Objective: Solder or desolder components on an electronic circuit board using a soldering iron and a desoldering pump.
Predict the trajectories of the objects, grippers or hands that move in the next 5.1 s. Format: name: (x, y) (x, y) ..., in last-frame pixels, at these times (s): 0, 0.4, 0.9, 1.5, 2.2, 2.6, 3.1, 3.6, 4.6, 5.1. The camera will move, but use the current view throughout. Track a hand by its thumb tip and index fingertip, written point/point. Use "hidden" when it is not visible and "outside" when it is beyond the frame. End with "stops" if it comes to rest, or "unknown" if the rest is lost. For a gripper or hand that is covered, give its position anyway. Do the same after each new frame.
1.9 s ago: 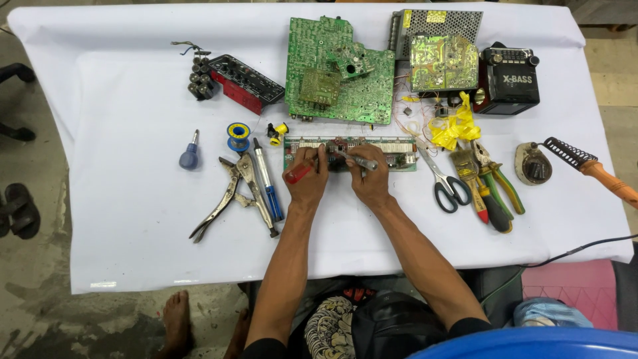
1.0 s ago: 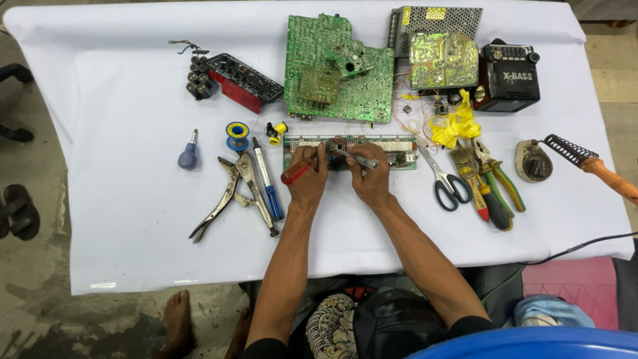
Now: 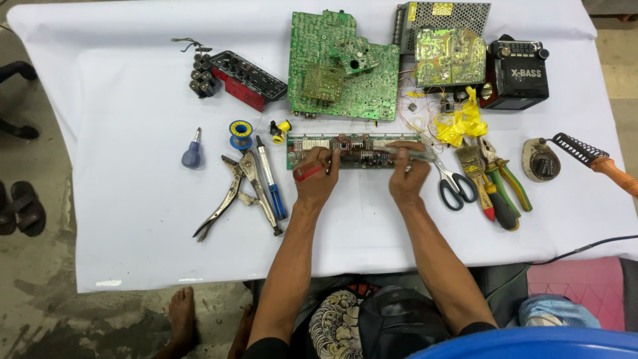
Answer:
red-handled screwdriver: (314, 169) (314, 169) (314, 167) (312, 167) (307, 172) (345, 192) (357, 187) (355, 179) stops
clear-handled tester screwdriver: (411, 154) (402, 157) (402, 159) (410, 160) (427, 161) (426, 160) (425, 162) (427, 162) (422, 160) (418, 161)
left hand: (339, 151)/(331, 163) (341, 152)/(337, 160) (341, 150)/(335, 161) (339, 148)/(333, 159) (338, 150)/(336, 160) (376, 165)/(372, 165) (380, 165)/(377, 161) (380, 163)/(379, 161) (377, 162)/(375, 160) (377, 162)/(373, 161)
right hand: (403, 148)/(394, 146) (390, 152)/(395, 153) (392, 154)/(393, 154) (399, 154)/(400, 152) (417, 154)/(416, 154) (418, 154)/(417, 153) (418, 155)/(419, 155) (421, 155)/(419, 156) (415, 153)/(417, 153) (411, 154)/(412, 154)

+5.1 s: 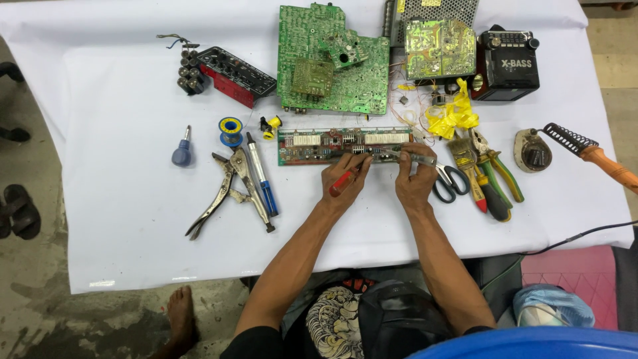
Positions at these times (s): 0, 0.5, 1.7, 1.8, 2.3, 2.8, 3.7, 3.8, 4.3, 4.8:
red-handled screwdriver: (347, 177) (345, 176) (320, 163) (318, 168) (323, 172) (325, 172) (321, 172) (315, 175) (292, 160) (286, 160)
clear-handled tester screwdriver: (413, 157) (410, 157) (389, 151) (390, 151) (391, 152) (390, 152) (392, 147) (395, 147) (352, 149) (355, 152)
left hand: (371, 158)/(368, 157) (371, 158)/(367, 158) (351, 147)/(350, 145) (350, 149)/(349, 148) (352, 149)/(353, 147) (353, 150)/(353, 147) (353, 148)/(353, 147) (347, 149)/(348, 149) (322, 145)/(317, 156) (315, 142)/(311, 152)
right hand: (406, 150)/(407, 150) (401, 151)/(404, 151) (380, 147)/(381, 144) (381, 148)/(382, 145) (381, 148)/(383, 146) (380, 147)/(382, 146) (383, 142)/(385, 142) (386, 143)/(385, 141) (342, 147)/(346, 144) (345, 150)/(347, 146)

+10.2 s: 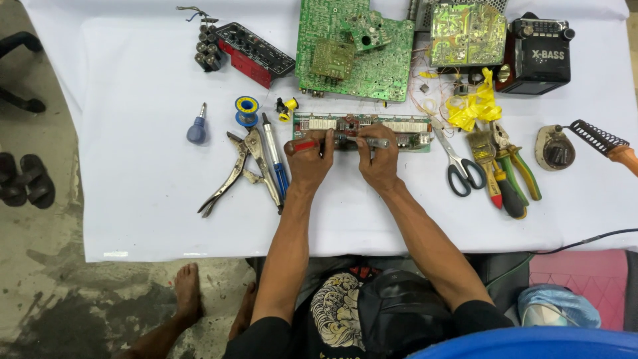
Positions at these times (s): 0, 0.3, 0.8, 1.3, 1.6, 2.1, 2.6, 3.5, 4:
red-handled screwdriver: (307, 145) (306, 145) (305, 156) (334, 166) (345, 172) (364, 159) stops
clear-handled tester screwdriver: (367, 141) (367, 140) (434, 142) stops
left hand: (332, 130)/(327, 135) (332, 131)/(328, 137) (339, 133)/(335, 142) (365, 140)/(361, 142) (379, 142)/(377, 144) (388, 140)/(384, 144) (393, 141)/(388, 145) stops
right hand: (358, 137)/(359, 136) (358, 137)/(359, 135) (426, 137)/(420, 136) stops

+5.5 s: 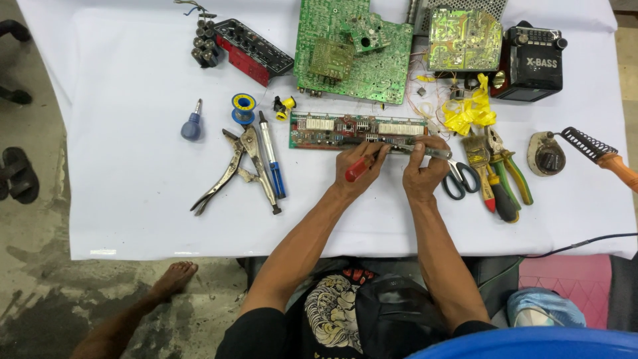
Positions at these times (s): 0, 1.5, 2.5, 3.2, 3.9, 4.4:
red-handled screwdriver: (361, 165) (360, 160) (366, 159) (356, 160) (337, 165) (340, 157)
clear-handled tester screwdriver: (427, 151) (433, 148) (429, 150) (429, 149) (401, 137) (400, 136)
left hand: (388, 146)/(383, 149) (386, 146)/(383, 147) (393, 149)/(388, 150) (385, 142)/(382, 143) (364, 134)/(363, 137) (359, 132)/(355, 139)
right hand: (420, 142)/(419, 144) (426, 141)/(423, 142) (424, 140)/(426, 142) (424, 140)/(422, 141) (391, 130)/(392, 131) (391, 130)/(392, 131)

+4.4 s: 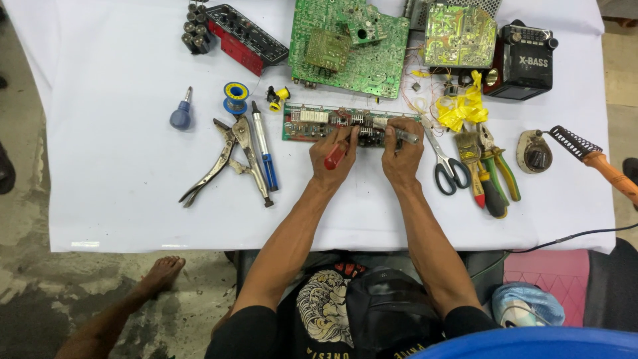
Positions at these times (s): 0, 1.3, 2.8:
red-handled screwdriver: (338, 153) (335, 155) (359, 169)
clear-handled tester screwdriver: (399, 133) (398, 137) (417, 146)
left hand: (358, 128)/(354, 134) (357, 130)/(353, 134) (376, 146)/(372, 143)
right hand: (390, 126)/(390, 127) (389, 128)/(390, 130) (412, 137)/(410, 139)

